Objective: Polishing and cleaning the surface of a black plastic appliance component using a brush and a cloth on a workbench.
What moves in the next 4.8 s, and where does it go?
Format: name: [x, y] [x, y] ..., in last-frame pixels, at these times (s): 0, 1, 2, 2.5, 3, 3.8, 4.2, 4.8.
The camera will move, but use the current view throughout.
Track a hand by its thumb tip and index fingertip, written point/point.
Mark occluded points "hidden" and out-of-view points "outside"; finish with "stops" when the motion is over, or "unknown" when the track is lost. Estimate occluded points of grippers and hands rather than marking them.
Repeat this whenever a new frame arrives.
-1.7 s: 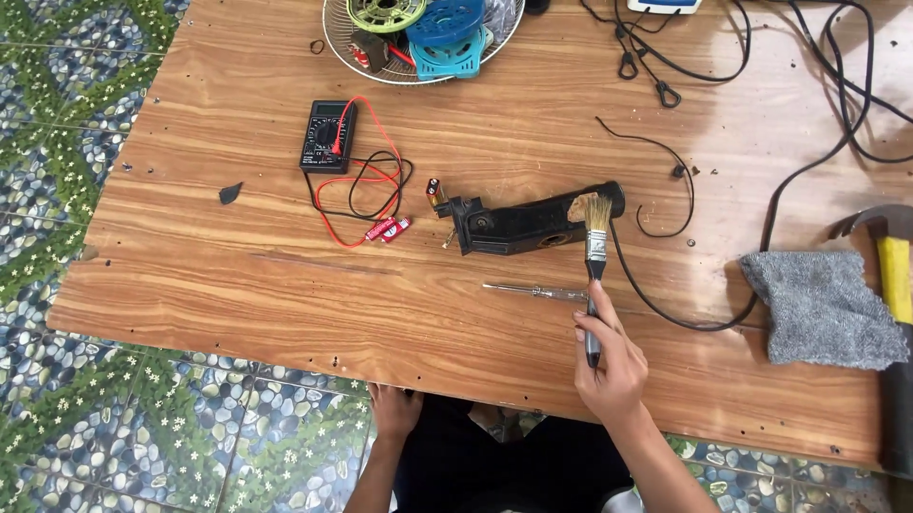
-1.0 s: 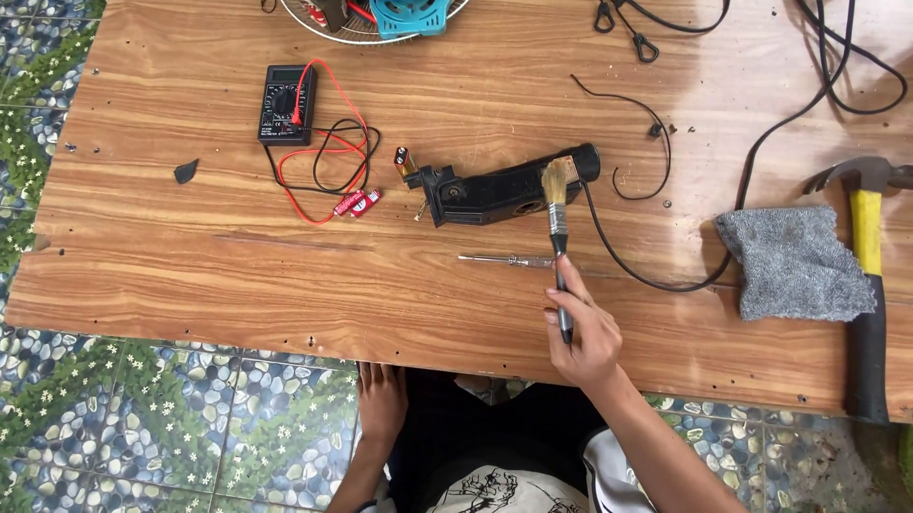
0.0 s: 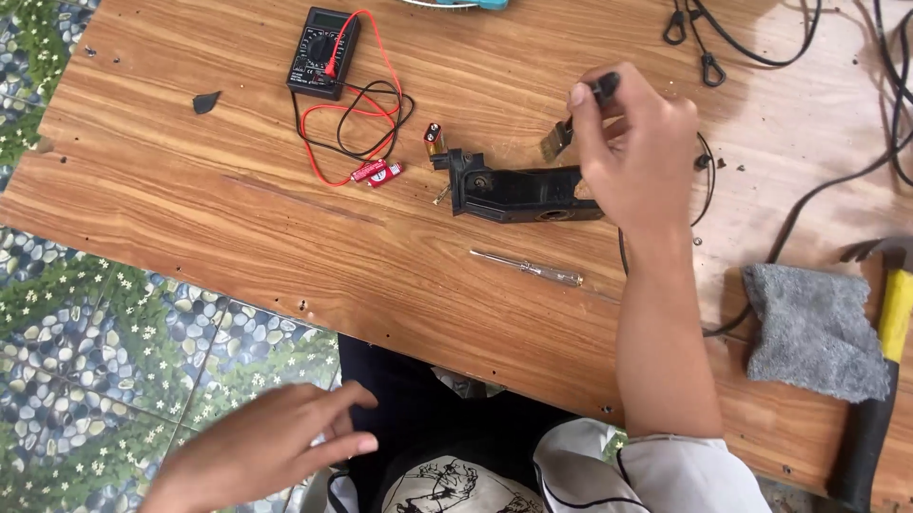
black-handled paintbrush: [579, 117] [630, 98] [644, 82] [641, 80] [641, 78] [675, 63] [686, 66] [678, 65]
black plastic appliance housing: [531, 194] [555, 170] [563, 180] [564, 176] [562, 176] [560, 194] [575, 172] [566, 175]
left hand: [376, 441]/[377, 411] [549, 145]/[573, 89] [559, 195]/[549, 159] [559, 188]/[552, 152] [567, 184]/[560, 143] [553, 216]/[559, 159] [558, 184]/[584, 132] [536, 190]/[535, 163]
right hand: [577, 89]/[573, 107] [653, 72]/[649, 81] [656, 70]/[652, 74] [649, 74]/[644, 71] [641, 73]/[642, 65] [667, 61]/[661, 58] [688, 53]/[683, 57] [702, 40]/[690, 57]

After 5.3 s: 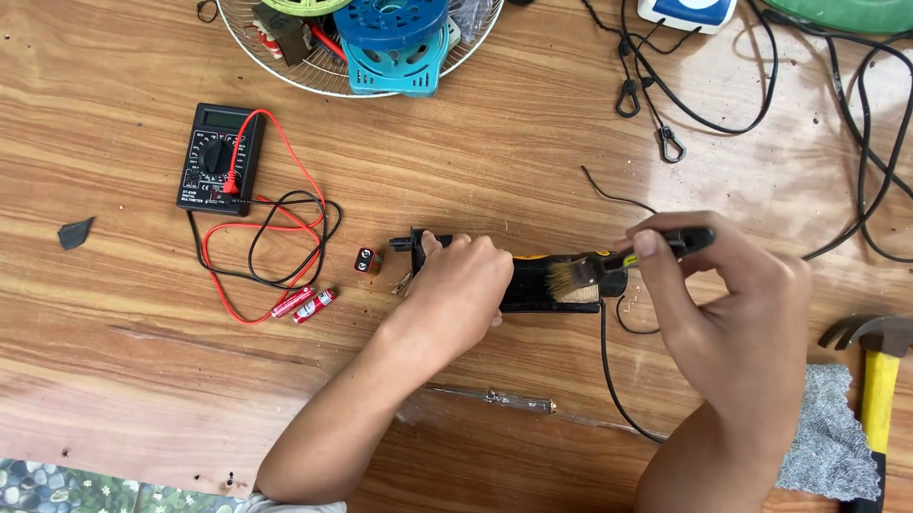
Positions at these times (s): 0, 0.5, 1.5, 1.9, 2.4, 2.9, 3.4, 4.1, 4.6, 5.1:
black-handled paintbrush: [623, 258] [632, 255] [632, 271] [656, 248] [647, 277] [660, 273] [640, 263] [678, 266] [664, 276] [646, 261]
black plastic appliance housing: [519, 281] [519, 279] [519, 287] [518, 280] [515, 282] [518, 278] [519, 277] [522, 281] [497, 303] [497, 303]
left hand: [493, 321]/[487, 294] [494, 322]/[487, 292] [490, 324]/[486, 291] [490, 321]/[487, 289] [488, 322]/[484, 292] [490, 320]/[485, 290] [493, 320]/[479, 298] [492, 321]/[481, 293] outside outside
right hand: [654, 227]/[641, 243] [663, 219]/[656, 241] [670, 236]/[655, 241] [699, 222]/[682, 228] [684, 247]/[668, 255] [693, 241]/[690, 262] [668, 230]/[664, 252] [711, 228]/[708, 241] [702, 240]/[691, 252] [684, 219]/[676, 245]

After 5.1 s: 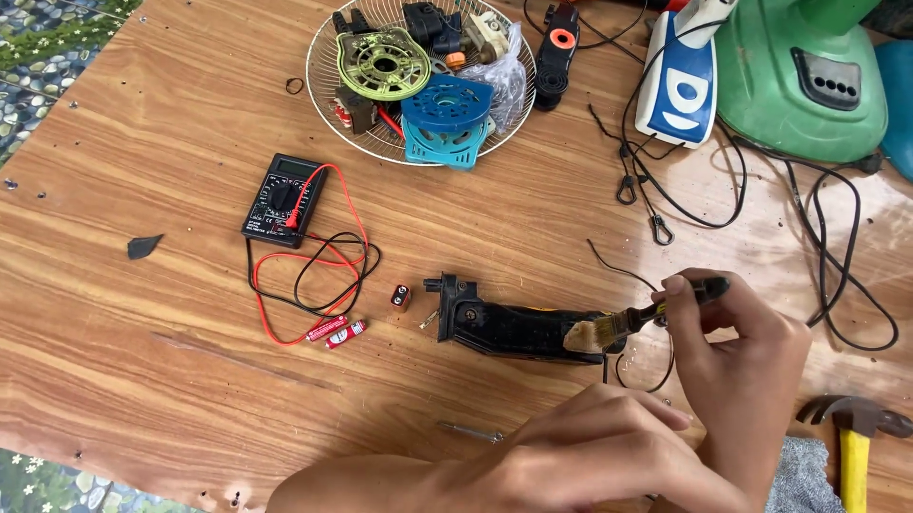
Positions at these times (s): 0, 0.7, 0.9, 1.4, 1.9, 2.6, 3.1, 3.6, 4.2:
black-handled paintbrush: [646, 312] [638, 315] [641, 314] [632, 332] [628, 319] [630, 323] [677, 372] [651, 429] outside
black plastic appliance housing: [526, 331] [526, 331] [526, 331] [536, 335] [534, 335] [535, 335] [537, 342] [539, 346] [532, 336]
left hand: outside/[734, 496] [634, 498]/[680, 483] [678, 483]/[699, 467] [514, 371]/[501, 334] [512, 369]/[499, 331] [516, 367]/[498, 333] [520, 372]/[522, 321] [525, 374]/[530, 319] [530, 372]/[530, 310]
right hand: [676, 280]/[670, 302] [667, 281]/[668, 304] [665, 288]/[665, 301] [649, 323]/[639, 316] [629, 312]/[625, 307] [629, 318]/[624, 313] [665, 379]/[644, 356] [657, 462]/[655, 436] outside

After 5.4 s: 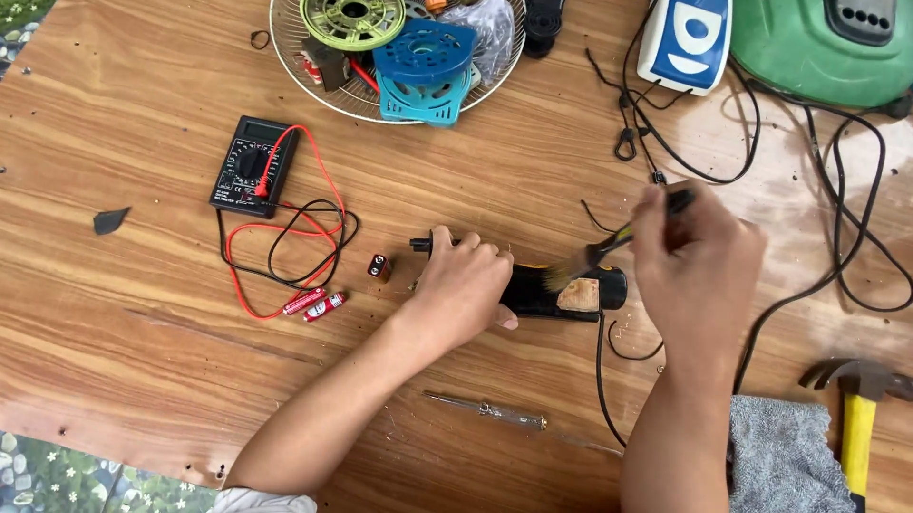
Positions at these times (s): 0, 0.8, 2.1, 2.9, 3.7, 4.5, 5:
black-handled paintbrush: [613, 241] [642, 252] [606, 265] [651, 258] [590, 285] [537, 369] [609, 384]
black plastic appliance housing: [524, 289] [525, 287] [524, 288] [522, 290] [516, 292] [501, 319] [501, 310]
left hand: [516, 326]/[493, 280] [510, 323]/[492, 280] [512, 329]/[487, 292] [501, 333]/[480, 295] [499, 333]/[476, 299] [481, 329]/[461, 266] [485, 337]/[465, 277]
right hand: [649, 192]/[638, 236] [679, 199]/[664, 239] [624, 237]/[626, 245] [685, 207]/[693, 264] [618, 259]/[623, 270] [597, 405]/[589, 387] [597, 436]/[604, 415]

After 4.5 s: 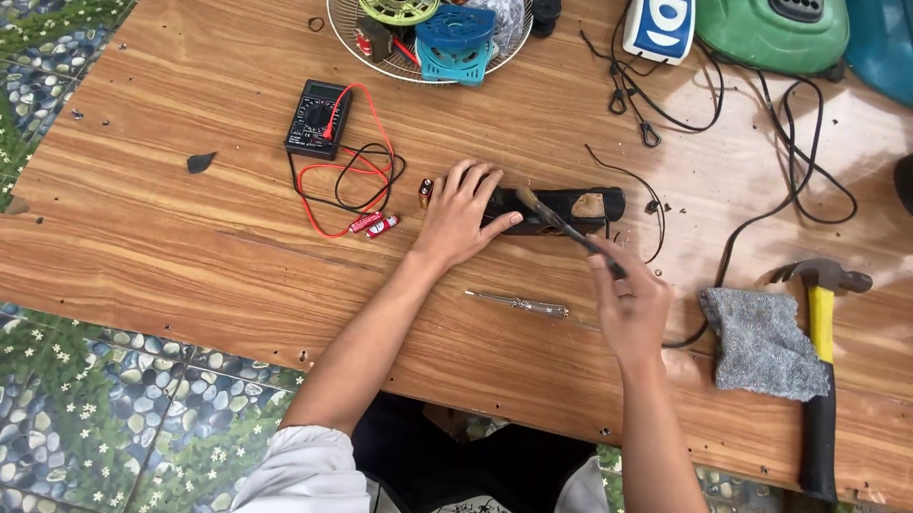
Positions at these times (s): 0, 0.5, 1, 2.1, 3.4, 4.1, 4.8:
black-handled paintbrush: [568, 231] [622, 245] [697, 253] [765, 207] hidden [588, 209] [582, 215]
left hand: [519, 218]/[499, 176] [520, 231]/[502, 185] [507, 219]/[487, 191] [519, 239]/[500, 193] stops
right hand: [615, 252]/[609, 236] [615, 291]/[620, 267] [730, 312]/[715, 294] [734, 303]/[741, 277] [860, 309]/[865, 333] [603, 249]/[601, 241] [628, 213]/[629, 210]

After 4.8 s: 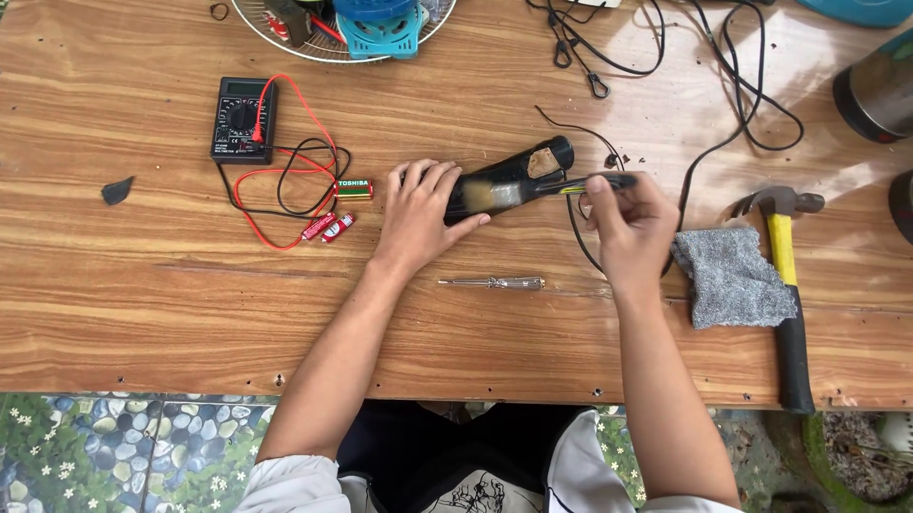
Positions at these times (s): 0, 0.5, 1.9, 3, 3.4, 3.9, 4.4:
black-handled paintbrush: [545, 188] [540, 145] [556, 119] [563, 145] [584, 200] [529, 210] [529, 210]
black plastic appliance housing: [492, 185] [493, 187] [488, 188] [488, 170] [485, 166] [492, 157] [492, 157]
left hand: [483, 222]/[459, 172] [487, 215]/[459, 172] [475, 222]/[394, 105] [457, 190]/[401, 121] [454, 183]/[418, 140] [317, 126]/[284, 93] [278, 160]/[245, 118]
right hand: [591, 178]/[592, 176] [574, 126]/[584, 137] [532, 123]/[549, 116] [603, 140]/[603, 150] [644, 196]/[636, 206] [603, 290]/[624, 241] [584, 319]/[585, 298]

